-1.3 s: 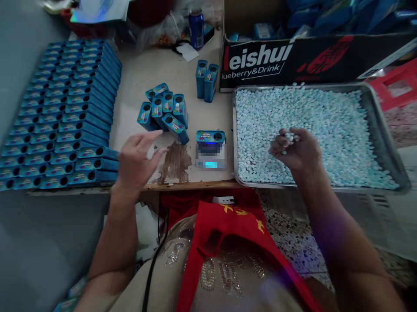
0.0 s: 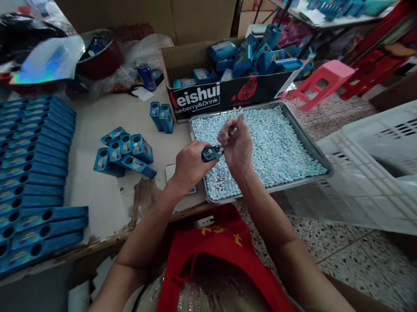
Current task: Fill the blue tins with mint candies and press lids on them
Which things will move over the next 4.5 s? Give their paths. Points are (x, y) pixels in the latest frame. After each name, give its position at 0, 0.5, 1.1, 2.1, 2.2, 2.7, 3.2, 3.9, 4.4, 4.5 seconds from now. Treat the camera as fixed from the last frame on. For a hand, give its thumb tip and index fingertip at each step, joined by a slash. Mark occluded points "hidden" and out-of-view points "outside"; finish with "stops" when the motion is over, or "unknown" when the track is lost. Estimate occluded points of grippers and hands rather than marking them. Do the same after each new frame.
blue tin: (211, 153) (176, 168) (175, 177) (178, 177) (176, 178) (182, 176) (37, 206) (56, 214) (53, 213) (53, 210)
blue tin: (137, 166) (137, 166) (137, 166) (137, 166) (137, 166) (137, 166) (144, 173) (180, 172) stops
left hand: (214, 159)/(212, 149) (177, 173)/(173, 162) (166, 183)/(159, 171) (190, 188)/(186, 172) (183, 187)/(179, 172) (187, 183)/(187, 168) (53, 195)/(49, 184) (84, 211)/(81, 192) (81, 206)/(65, 186) (92, 198)/(80, 178)
right hand: (237, 109)/(223, 128) (241, 141)/(247, 140) (235, 149)/(239, 146) (216, 157)/(218, 155) (208, 159)/(208, 157) (200, 158)/(196, 153) (153, 162)/(140, 166) (184, 174)/(190, 176) (221, 189)/(214, 177) (222, 187)/(213, 177)

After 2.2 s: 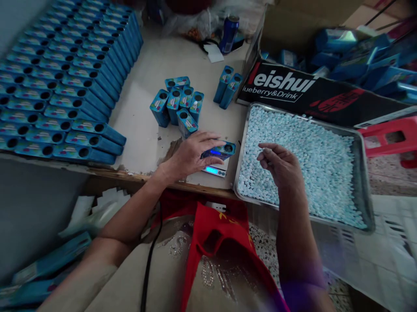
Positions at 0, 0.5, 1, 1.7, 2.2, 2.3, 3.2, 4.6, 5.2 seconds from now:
blue tin: (222, 150) (226, 151) (102, 107) (106, 126) (108, 123) (110, 119) stops
blue tin: (186, 123) (186, 123) (187, 130) (219, 147) (218, 147) (218, 147) (218, 147) (234, 139) (220, 148)
handful of mint candies: hidden hidden hidden hidden hidden hidden (278, 160) (296, 153) hidden
left hand: (222, 162)/(225, 146) (224, 160)/(232, 146) (110, 105)/(108, 93) (121, 136)/(124, 117) (123, 130)/(117, 104) (135, 128)/(132, 103) (209, 157)/(211, 128) (233, 145)/(235, 132) (194, 152)/(190, 131)
right hand: (262, 148)/(259, 146) (257, 143)/(250, 136) (202, 123)/(185, 121) (226, 150)/(229, 155) (248, 182)/(246, 168) (248, 181)/(243, 168) (287, 145)/(276, 157) (303, 140)/(293, 143) (278, 149)/(272, 152)

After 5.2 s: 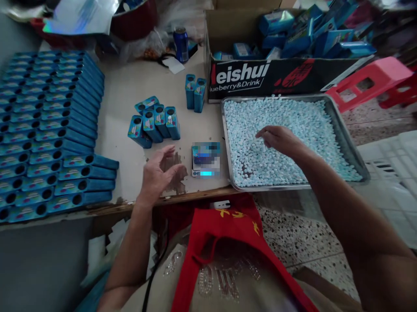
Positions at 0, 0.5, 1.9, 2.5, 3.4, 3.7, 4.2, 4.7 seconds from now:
blue tin: (207, 152) (207, 152) (207, 152) (228, 135) (205, 151) (206, 152) stops
left hand: (184, 164)/(174, 146) (178, 166)/(168, 152) (198, 167)/(190, 149) (226, 143)/(239, 138) (207, 155)/(199, 144) (198, 158)/(186, 140) (188, 165)/(176, 145) (185, 164)/(174, 145)
right hand: (260, 135)/(256, 139) (246, 149)/(256, 152) (215, 149)/(218, 146) (248, 123)/(241, 132) (233, 138)/(232, 141) (208, 145)/(211, 147) (223, 133)/(230, 134) (240, 146)/(242, 143)

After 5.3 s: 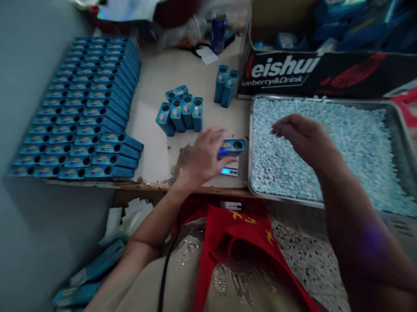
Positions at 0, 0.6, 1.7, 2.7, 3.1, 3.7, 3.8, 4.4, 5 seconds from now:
blue tin: (231, 147) (120, 114) (132, 131) (127, 129) stops
blue tin: (197, 114) (177, 122) (225, 145) (225, 145) (226, 145) (276, 137) (277, 138) (230, 143) (232, 146)
handful of mint candies: hidden hidden hidden hidden (304, 153) (324, 127) (317, 130) hidden hidden
left hand: (238, 158)/(234, 134) (125, 120)/(126, 104) (136, 131)/(130, 113) (191, 147)/(188, 133) (222, 154)/(220, 134) (274, 146)/(278, 129) (276, 147)/(279, 130) (228, 150)/(222, 137) (197, 151)/(189, 134)
right hand: (273, 126)/(272, 132) (173, 128)/(168, 119) (253, 144)/(256, 140) (283, 145)/(281, 152) (307, 135)/(311, 141) (379, 77)/(336, 111) (375, 83)/(340, 114) (286, 145)/(294, 140) (274, 141)/(285, 140)

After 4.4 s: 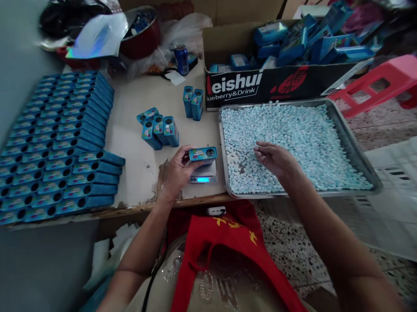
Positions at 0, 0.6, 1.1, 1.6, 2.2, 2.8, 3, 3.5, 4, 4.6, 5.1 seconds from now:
blue tin: (203, 156) (204, 158) (204, 158) (201, 159) (204, 158) (202, 160) (203, 160) (172, 142) (111, 149) (113, 148) (108, 148)
blue tin: (171, 131) (171, 131) (171, 131) (171, 131) (171, 131) (171, 131) (171, 131) (171, 131) (175, 135) (205, 157) (205, 156)
left hand: (203, 162)/(196, 151) (175, 168)/(165, 153) (177, 167)/(168, 152) (189, 166)/(183, 151) (190, 167)/(182, 152) (188, 173)/(179, 155) (190, 170)/(182, 153) (175, 148)/(175, 132) (112, 150)/(114, 142) (125, 147)/(121, 140) (146, 168)/(144, 156)
right hand: (254, 148)/(260, 143) (243, 147)/(251, 144) (219, 141)/(226, 145) (203, 152)/(210, 153) (213, 152)/(217, 150) (201, 152)/(213, 157) (199, 144)/(210, 153) (199, 130)/(195, 123) (181, 133)/(179, 133) (209, 161)/(207, 160) (248, 153)/(247, 154)

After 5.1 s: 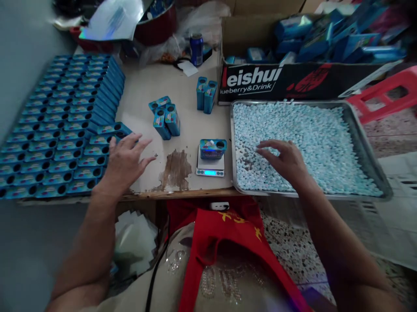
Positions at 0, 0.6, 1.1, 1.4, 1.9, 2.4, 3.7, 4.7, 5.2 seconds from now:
blue tin: (213, 148) (213, 149) (214, 149) (215, 149) (215, 149) (215, 149) (215, 149) (108, 104) (122, 120)
blue tin: (172, 119) (172, 119) (172, 119) (172, 119) (172, 119) (172, 119) (173, 122) (215, 153) (206, 146)
left hand: (155, 155)/(153, 143) (164, 165)/(164, 157) (163, 165)/(164, 155) (168, 163)/(169, 155) (179, 164)/(182, 154) (179, 166)/(184, 155) (199, 162)/(201, 140) (121, 104)/(106, 88) (129, 114)/(126, 115)
right hand: (258, 148)/(256, 149) (210, 139)/(212, 142) (218, 142)/(218, 146) (234, 140)/(236, 140) (251, 166)/(251, 165) (251, 160)/(248, 157) (185, 117)/(173, 113) (218, 159)/(218, 158) (302, 139)/(296, 143)

